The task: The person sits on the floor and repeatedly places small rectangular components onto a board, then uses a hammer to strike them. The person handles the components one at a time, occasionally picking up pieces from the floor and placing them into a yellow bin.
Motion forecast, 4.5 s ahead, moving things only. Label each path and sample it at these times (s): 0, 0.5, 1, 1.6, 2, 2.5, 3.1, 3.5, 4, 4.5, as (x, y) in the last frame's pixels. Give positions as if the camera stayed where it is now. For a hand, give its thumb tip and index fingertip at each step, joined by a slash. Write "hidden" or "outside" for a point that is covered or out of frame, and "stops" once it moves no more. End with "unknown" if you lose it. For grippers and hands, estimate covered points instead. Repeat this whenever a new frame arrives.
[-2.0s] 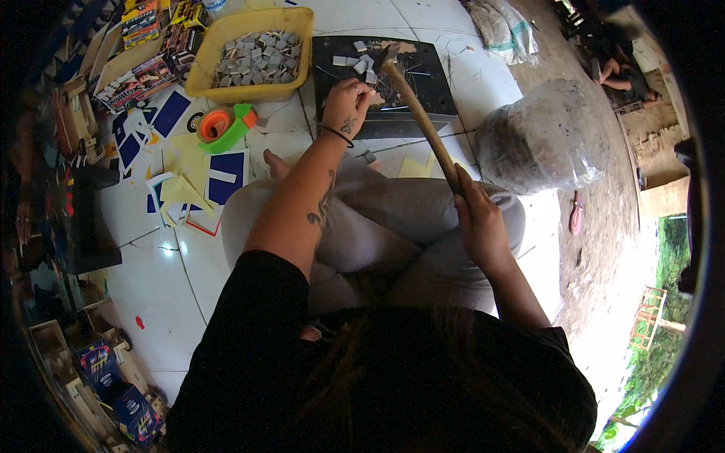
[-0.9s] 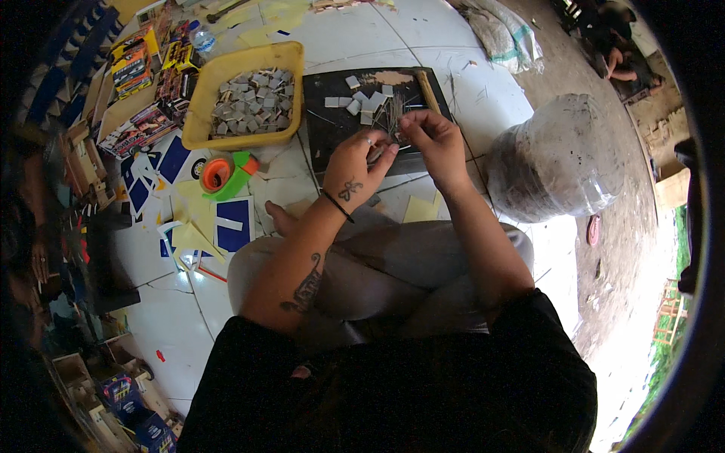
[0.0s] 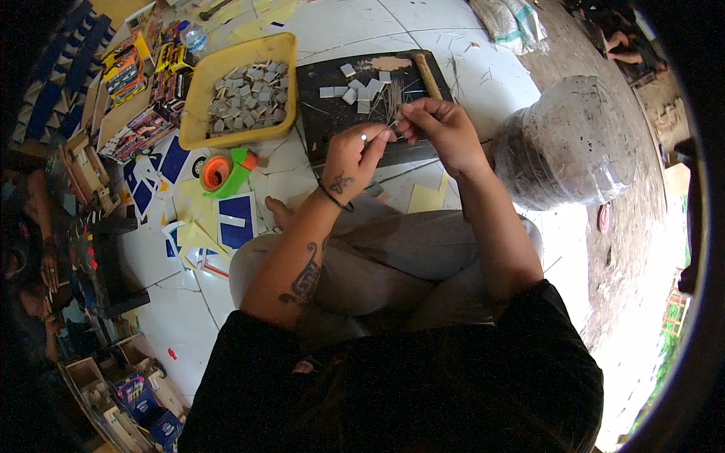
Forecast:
wooden-handled hammer: (433, 88) (438, 112) (452, 126) (422, 181) (419, 177) (418, 179) (464, 122) (458, 130) stops
small grey square piece: (385, 134) (360, 124) (361, 127) (362, 129) (363, 124) (362, 124) (326, 116) hidden hidden hidden
small grey square piece: (350, 96) (350, 96) (350, 96) (350, 96) (350, 96) (350, 96) (350, 96) (350, 96) (358, 114) (363, 130)
thin metal nail: hidden hidden hidden hidden hidden hidden hidden hidden (393, 106) (373, 110)
left hand: (387, 137)/(387, 137) (363, 129)/(362, 120) (362, 121)/(356, 119) (363, 126)/(356, 125) (362, 122)/(356, 122) (361, 123)/(356, 124) (316, 100)/(312, 106) (317, 80)/(293, 72) (358, 115)/(354, 106) (363, 135)/(359, 128)
right hand: (405, 109)/(397, 116) (421, 113)/(441, 87) (467, 173)/(466, 150) (467, 238)/(464, 194) (464, 230)/(463, 188) (461, 230)/(458, 188) (473, 152)/(476, 124) (392, 120)/(395, 105) (393, 109)/(391, 110) (376, 116)/(380, 114)

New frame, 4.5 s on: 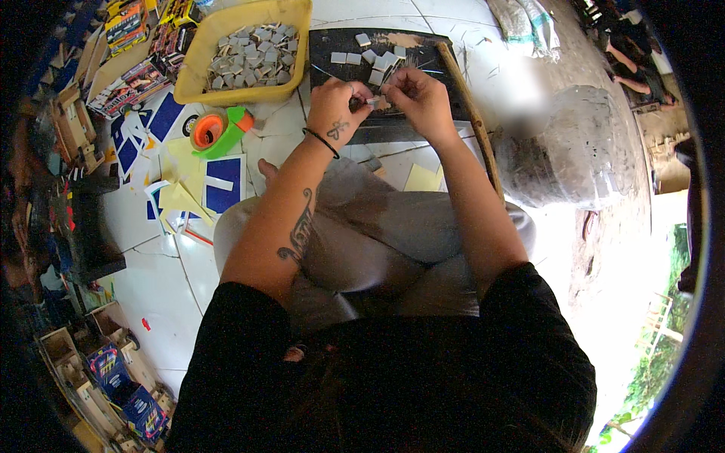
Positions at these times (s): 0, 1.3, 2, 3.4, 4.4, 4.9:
wooden-handled hammer: (473, 117) (473, 117) (473, 117) (445, 146) (456, 81) (456, 81)
small grey square piece: (372, 101) (373, 100) (372, 95) (379, 101) (389, 104) (391, 100)
thin metal nail: (385, 82) (382, 87) (380, 86) (382, 84) (399, 96) (398, 94)
left hand: (370, 106)/(367, 98) (373, 107)/(366, 96) (379, 99)/(375, 92) (375, 96)/(372, 94) (395, 105)/(399, 117) (396, 103)/(391, 95)
right hand: (387, 88)/(391, 87) (383, 91)/(389, 92) (381, 91)/(388, 83) (472, 204)/(477, 173) (402, 87)/(402, 89) (407, 90)/(409, 92)

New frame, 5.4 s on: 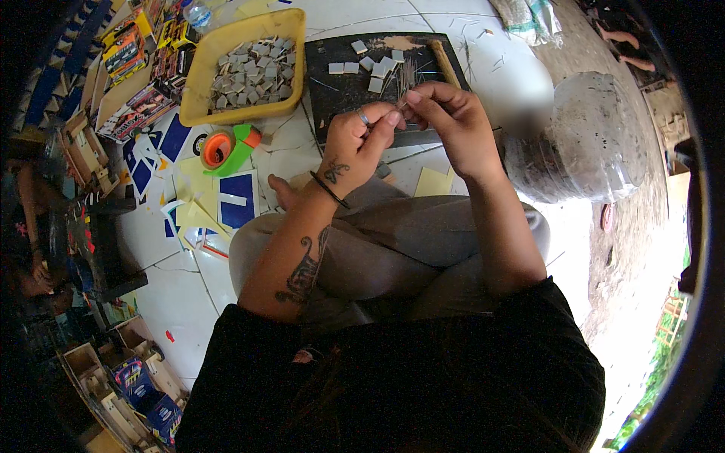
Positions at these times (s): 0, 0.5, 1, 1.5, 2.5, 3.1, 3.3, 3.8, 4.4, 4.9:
wooden-handled hammer: (452, 82) (452, 82) (452, 82) (458, 109) (452, 158) (459, 155) (458, 151) (453, 163) stops
small grey square piece: (394, 114) (382, 108) (379, 107) (380, 110) (382, 105) (387, 104) hidden hidden hidden hidden
thin metal nail: (402, 104) (391, 97) (383, 98) hidden hidden hidden hidden hidden hidden hidden
left hand: (393, 116)/(398, 126) (382, 113)/(380, 102) (379, 114)/(377, 106) (384, 109)/(382, 105) (381, 102)/(378, 99) stops
right hand: (411, 99)/(403, 109) (398, 92)/(404, 90) (390, 101)/(391, 94) (414, 109)/(431, 86) (496, 232)/(499, 195) (498, 228)/(501, 187) (497, 232)/(500, 186) (496, 233)/(497, 189) (494, 231)/(493, 188) (491, 227)/(493, 185)

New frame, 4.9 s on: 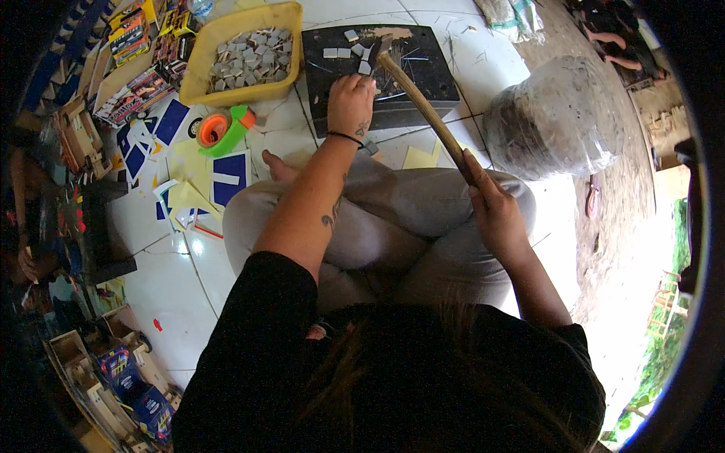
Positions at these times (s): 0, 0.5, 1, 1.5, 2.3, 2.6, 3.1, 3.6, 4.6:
wooden-handled hammer: (433, 118) (446, 88) (404, 128) (410, 121) (454, 88) (443, 73) (447, 84) stops
small grey square piece: hidden (362, 74) (347, 97) (346, 98) (291, 69) hidden hidden hidden hidden
small grey square piece: (330, 53) (330, 53) (330, 53) (330, 53) (330, 53) (330, 53) (325, 55) (365, 88) (368, 89)
left hand: (375, 84)/(368, 80) (363, 80)/(355, 81) (343, 100)/(328, 99) (344, 103)/(329, 100) (294, 64)/(286, 73) (295, 53)/(272, 40) (326, 61)/(322, 53) (361, 98)/(357, 87) (372, 98)/(364, 91)
right hand: (476, 191)/(475, 149) (468, 151)/(470, 117) (443, 192)/(437, 154) (446, 194)/(442, 154) (463, 130)/(462, 97) (430, 106)/(421, 86) (397, 98)/(397, 95) (384, 90)/(377, 79) (378, 78)/(379, 74)

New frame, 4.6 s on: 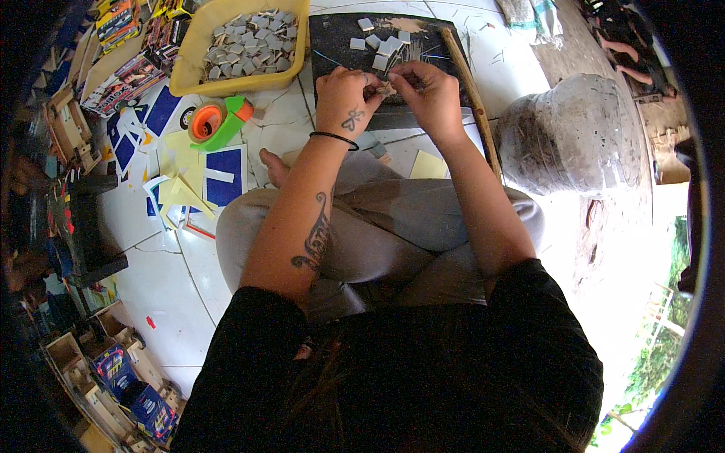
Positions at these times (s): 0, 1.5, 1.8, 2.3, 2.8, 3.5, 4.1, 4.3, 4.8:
wooden-handled hammer: (476, 102) (470, 132) (467, 129) (472, 128) (467, 133) (477, 137) (470, 91) (474, 103) (470, 68)
small grey square piece: (383, 87) (384, 88) (385, 87) (388, 89) (389, 90) (386, 92) (388, 115) (394, 120) (387, 108)
thin metal nail: (390, 75) (387, 70) (387, 70) (390, 69) (390, 69) (387, 74) (399, 80) (402, 81) (414, 88)
left hand: (384, 96)/(376, 88) (385, 83)/(381, 83) (384, 84)/(380, 82) (386, 86)/(382, 85) (387, 85)/(380, 84) (383, 89)/(376, 89) (391, 97)/(393, 98) (396, 102)/(396, 104) (407, 97)/(409, 111)
right hand: (394, 77)/(396, 71) (486, 212)/(492, 177) (484, 213)/(492, 177) (489, 206)/(494, 172) (488, 209)/(493, 173) (487, 214)/(494, 177) (464, 110)/(475, 86) (441, 99)/(457, 72) (426, 84)/(420, 84)

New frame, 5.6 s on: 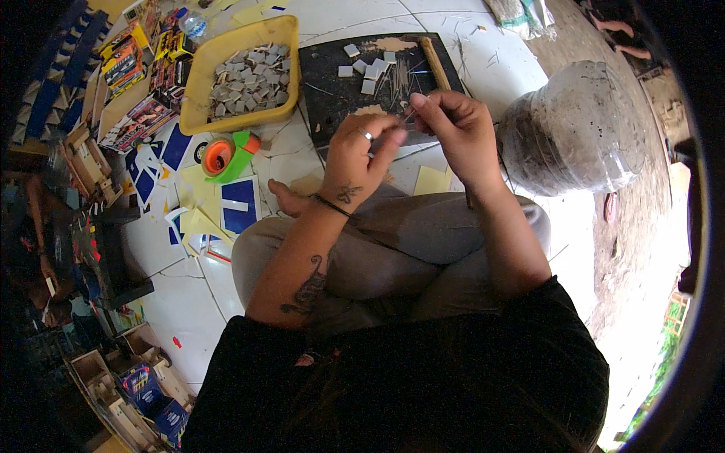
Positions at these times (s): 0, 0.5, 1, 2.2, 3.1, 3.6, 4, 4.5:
wooden-handled hammer: (443, 84) (443, 84) (443, 84) (455, 117) (423, 138) (425, 140) (422, 148) (469, 113)
small grey square piece: (394, 131) (398, 131) (398, 133) (358, 107) hidden hidden hidden (354, 109)
left hand: (406, 130)/(397, 123) (403, 129)/(404, 139) (399, 128)/(402, 145) (361, 109)/(360, 96) (355, 96)/(349, 99) (354, 99)/(350, 100) (354, 98)/(349, 99) (356, 110)/(353, 101)
right hand: (413, 99)/(412, 116) (411, 101)/(417, 116) (415, 100)/(413, 115) (443, 133)/(462, 97) (460, 202)/(456, 156) (461, 207)/(460, 163) (460, 205)/(454, 161) (482, 155)/(483, 118)

